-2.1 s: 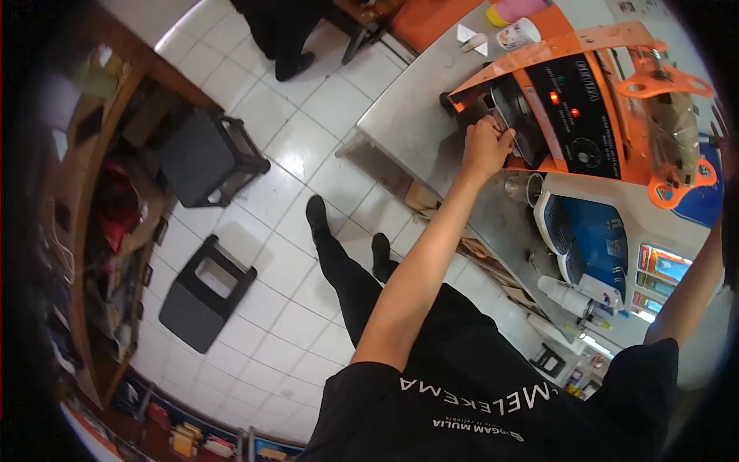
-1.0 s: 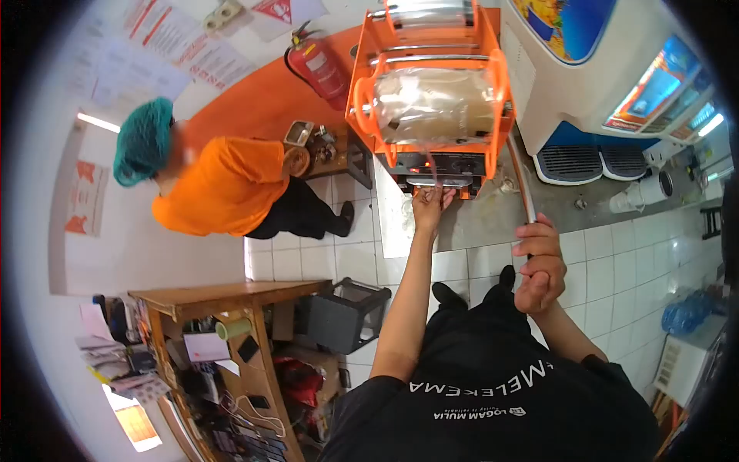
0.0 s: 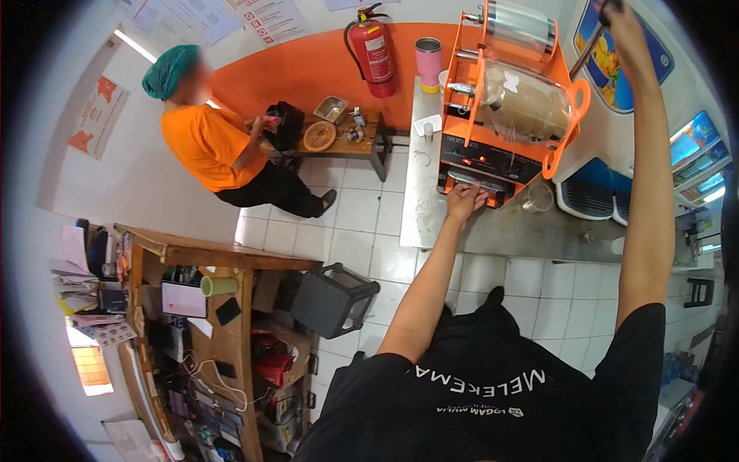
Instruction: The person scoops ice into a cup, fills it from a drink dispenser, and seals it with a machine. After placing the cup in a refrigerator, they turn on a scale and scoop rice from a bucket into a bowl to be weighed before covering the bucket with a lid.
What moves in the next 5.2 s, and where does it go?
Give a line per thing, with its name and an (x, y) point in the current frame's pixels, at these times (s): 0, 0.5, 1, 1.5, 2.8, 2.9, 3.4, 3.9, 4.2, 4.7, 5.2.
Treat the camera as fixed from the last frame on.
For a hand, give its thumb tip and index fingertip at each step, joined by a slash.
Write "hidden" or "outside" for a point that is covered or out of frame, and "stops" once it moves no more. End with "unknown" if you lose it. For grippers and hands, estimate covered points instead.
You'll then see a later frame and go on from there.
clear plastic cup of iced tea: hidden hidden (478, 192) (478, 192) (466, 228) (457, 241) (470, 341) (557, 386) (626, 370) (646, 344) (533, 344)
sliding metal sealer tray: (477, 180) (476, 181) (473, 209) (467, 221) (475, 200) (471, 199) (480, 181) stops
sealer lever with black grip: (605, 18) (589, 6) stops
left hand: (478, 182)/(477, 188) (478, 184)/(474, 189) (467, 236)/(465, 241) (445, 264)/(441, 257) (490, 254)/(409, 210) (486, 261)/(398, 229) (498, 329)/(414, 363) (568, 375)/(516, 408) (627, 374)/(612, 374) (646, 350)/(642, 336) (549, 344)/(510, 347)
right hand: (610, 7)/outside (508, 126)/(500, 62) (526, 220)/(551, 184) (507, 210)/(488, 212) (473, 242)/(463, 239) (480, 224)/(470, 219) (463, 312)/(460, 307) (564, 363)/(564, 357) (634, 348)/(632, 346) (664, 319)/(661, 316) (512, 260)/(503, 256)

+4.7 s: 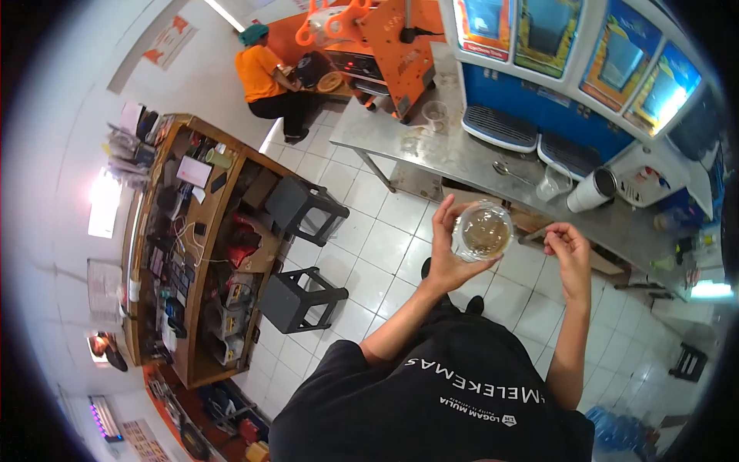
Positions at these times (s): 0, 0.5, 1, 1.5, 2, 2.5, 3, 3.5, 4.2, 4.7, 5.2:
clear plastic cup of iced tea: (483, 232) (329, 166) (312, 103) (356, 94) (364, 101) stops
sliding metal sealer tray: (367, 85) (367, 85) (365, 100) (367, 115) (367, 115) (367, 115) (362, 97) (377, 83) (378, 85) (378, 89) (382, 97)
sealer lever with black grip: hidden outside outside outside outside hidden hidden hidden outside (339, 77) (320, 73)
left hand: (497, 256)/(449, 194) (347, 177)/(301, 151) (319, 111)/(293, 85) (355, 102)/(345, 73) (358, 110)/(352, 81) (337, 134)/(337, 135) (360, 106)/(363, 110) (374, 90)/(377, 94) (374, 91)/(376, 96) (371, 90)/(373, 96) (364, 140)/(367, 138)
right hand: (547, 233)/(544, 229) (365, 131)/(362, 130) (361, 131)/(370, 125) (353, 160)/(360, 149) (316, 43)/(323, 28) outside outside outside outside (340, 72)/(334, 74) (330, 86)/(338, 88)

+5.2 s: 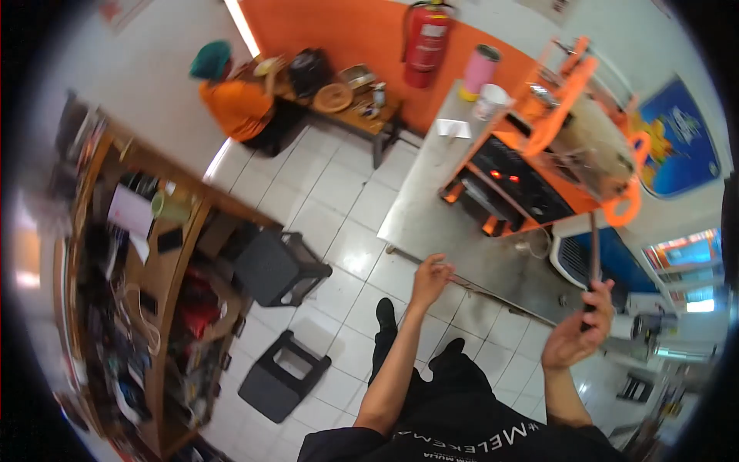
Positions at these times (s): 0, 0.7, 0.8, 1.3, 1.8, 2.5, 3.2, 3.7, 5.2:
clear plastic cup of iced tea: (484, 217) (484, 217) (484, 217) (484, 217) (484, 217) (484, 217) (480, 221) (515, 230) (664, 397)
sliding metal sealer tray: (485, 202) (483, 202) (483, 201) (480, 199) (483, 199) (469, 230) (480, 234) (480, 234) hidden
sealer lever with black grip: (592, 300) (621, 301) (623, 301) (633, 305) hidden hidden hidden hidden hidden
roll of clear sealing film: (595, 148) (595, 148) (595, 148) (595, 148) (595, 148) (589, 134) (575, 132) (575, 132) hidden
left hand: (452, 265)/(448, 254) (487, 210)/(480, 199) (488, 209)/(482, 200) (485, 205)/(482, 201) (489, 203)/(483, 204) (449, 263)/(447, 262) (455, 252)/(449, 212) (503, 257)/(483, 194) (654, 402)/(670, 381)
right hand: (595, 336)/(584, 318) (591, 336)/(581, 310) (592, 336)/(583, 308) (602, 325)/(596, 301) (651, 106)/(669, 83) (568, 135)/(597, 65) (498, 235)/(481, 225) (514, 248)/(492, 242) (649, 405)/(646, 403)

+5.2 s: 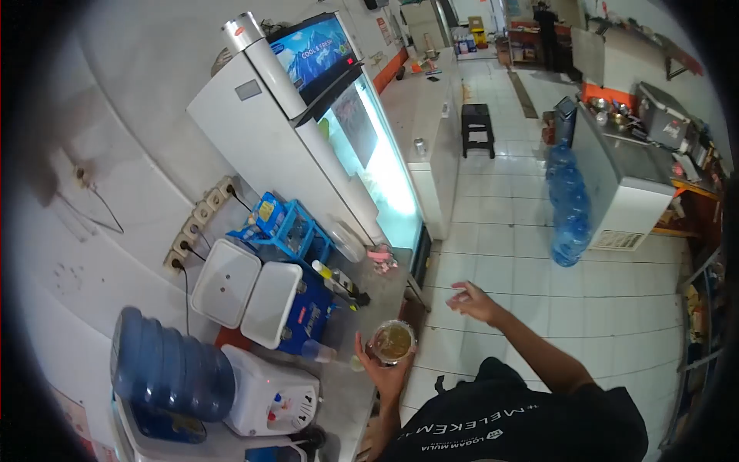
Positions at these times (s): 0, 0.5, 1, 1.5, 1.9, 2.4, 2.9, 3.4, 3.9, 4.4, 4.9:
clear plastic cup of iced tea: (393, 342) (373, 232) (347, 138) (343, 107) (339, 113) (342, 112) hidden hidden hidden hidden hidden
glass refrigerator door: (372, 162) (366, 126) (391, 122) (423, 108) (428, 114) (433, 120) (383, 168) (369, 166) hidden hidden hidden
left hand: (416, 350)/(360, 333) (392, 237)/(340, 241) (367, 144)/(316, 147) (357, 111)/(329, 111) (350, 116)/(324, 116) (369, 121)/(346, 116) (425, 217)/(411, 221) (447, 205)/(440, 211) (487, 145)/(484, 146) (473, 118)/(472, 121) (479, 96)/(479, 97)
right hand: (445, 305)/(451, 285) (363, 185)/(363, 188) (433, 189)/(430, 193) (481, 150)/(479, 152) (476, 155)/(474, 156) (468, 157)/(467, 157) (458, 177)/(450, 173) (492, 147)/(487, 147) (589, 191)/(588, 194) (541, 120)/(542, 122) (540, 106)/(541, 109)

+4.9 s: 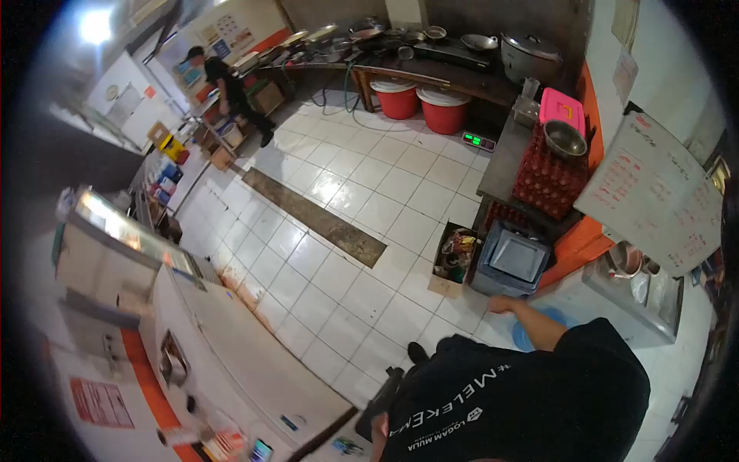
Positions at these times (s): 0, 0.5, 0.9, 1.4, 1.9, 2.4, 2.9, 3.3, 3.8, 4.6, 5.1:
digital scale with green displays: (479, 139) (479, 139) (479, 139) (479, 139) (479, 139) (479, 139) (478, 134) (471, 148) (448, 151) stops
large stainless steel bowl: hidden (504, 162) (504, 162) (504, 162) (504, 162) (504, 162) (504, 162) (504, 162) (501, 157) (467, 139) (464, 137)
left hand: (382, 408)/(387, 413) (327, 229)/(326, 234) (368, 179)/(363, 183) (386, 113)/(383, 118) (377, 105)/(375, 107) (435, 134)/(437, 136) (433, 128)/(437, 126) (437, 132)/(444, 130) (436, 136)/(445, 133) stops
right hand: (490, 311)/(494, 310) (451, 243)/(455, 253) (414, 194)/(425, 203) (427, 127)/(428, 135) (417, 125)/(414, 132) (469, 150)/(466, 152) (484, 149)/(482, 148) (470, 166)/(468, 167) (494, 169)/(497, 175) (474, 160)/(480, 164) (478, 163)/(483, 172)

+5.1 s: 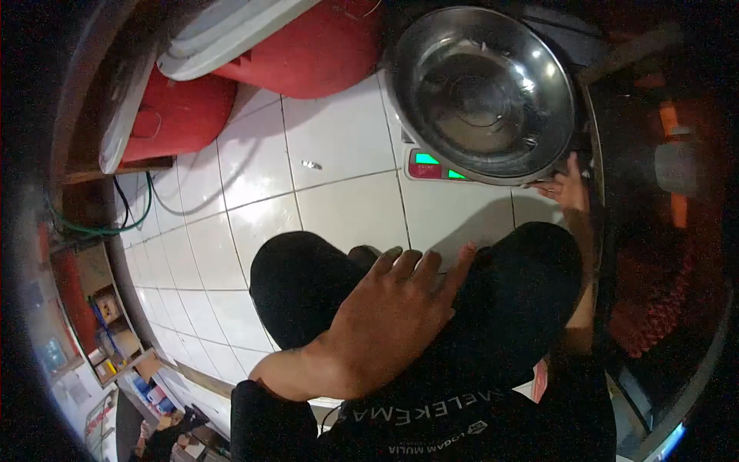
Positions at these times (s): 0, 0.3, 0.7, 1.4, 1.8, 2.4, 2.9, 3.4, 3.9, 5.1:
red plastic bucket: (179, 115) (179, 115) (179, 115) (179, 115) (179, 115) (179, 115) (169, 122) (182, 179) (213, 251) (213, 251)
round white bucket lid: (125, 106) (125, 106) (125, 106) (125, 106) (125, 106) (125, 106) (117, 114) (108, 177) (130, 237) outside
left hand: (443, 311)/(468, 246) (439, 313)/(467, 255) (431, 300)/(453, 239) (234, 86)/(243, 71) (184, 69)/(196, 59) (164, 99)/(186, 86) (121, 147)/(126, 141) (137, 224)/(148, 207) (152, 328)/(159, 314) (222, 325)/(198, 282)
right hand: (555, 158)/(559, 164) (525, 183)/(529, 172) (522, 179)/(524, 175) (522, 179)/(523, 172) (563, 198)/(558, 187) (600, 149)/(597, 120) (470, 119)/(477, 80) (251, 133)/(243, 98) (166, 152)/(180, 119) outside

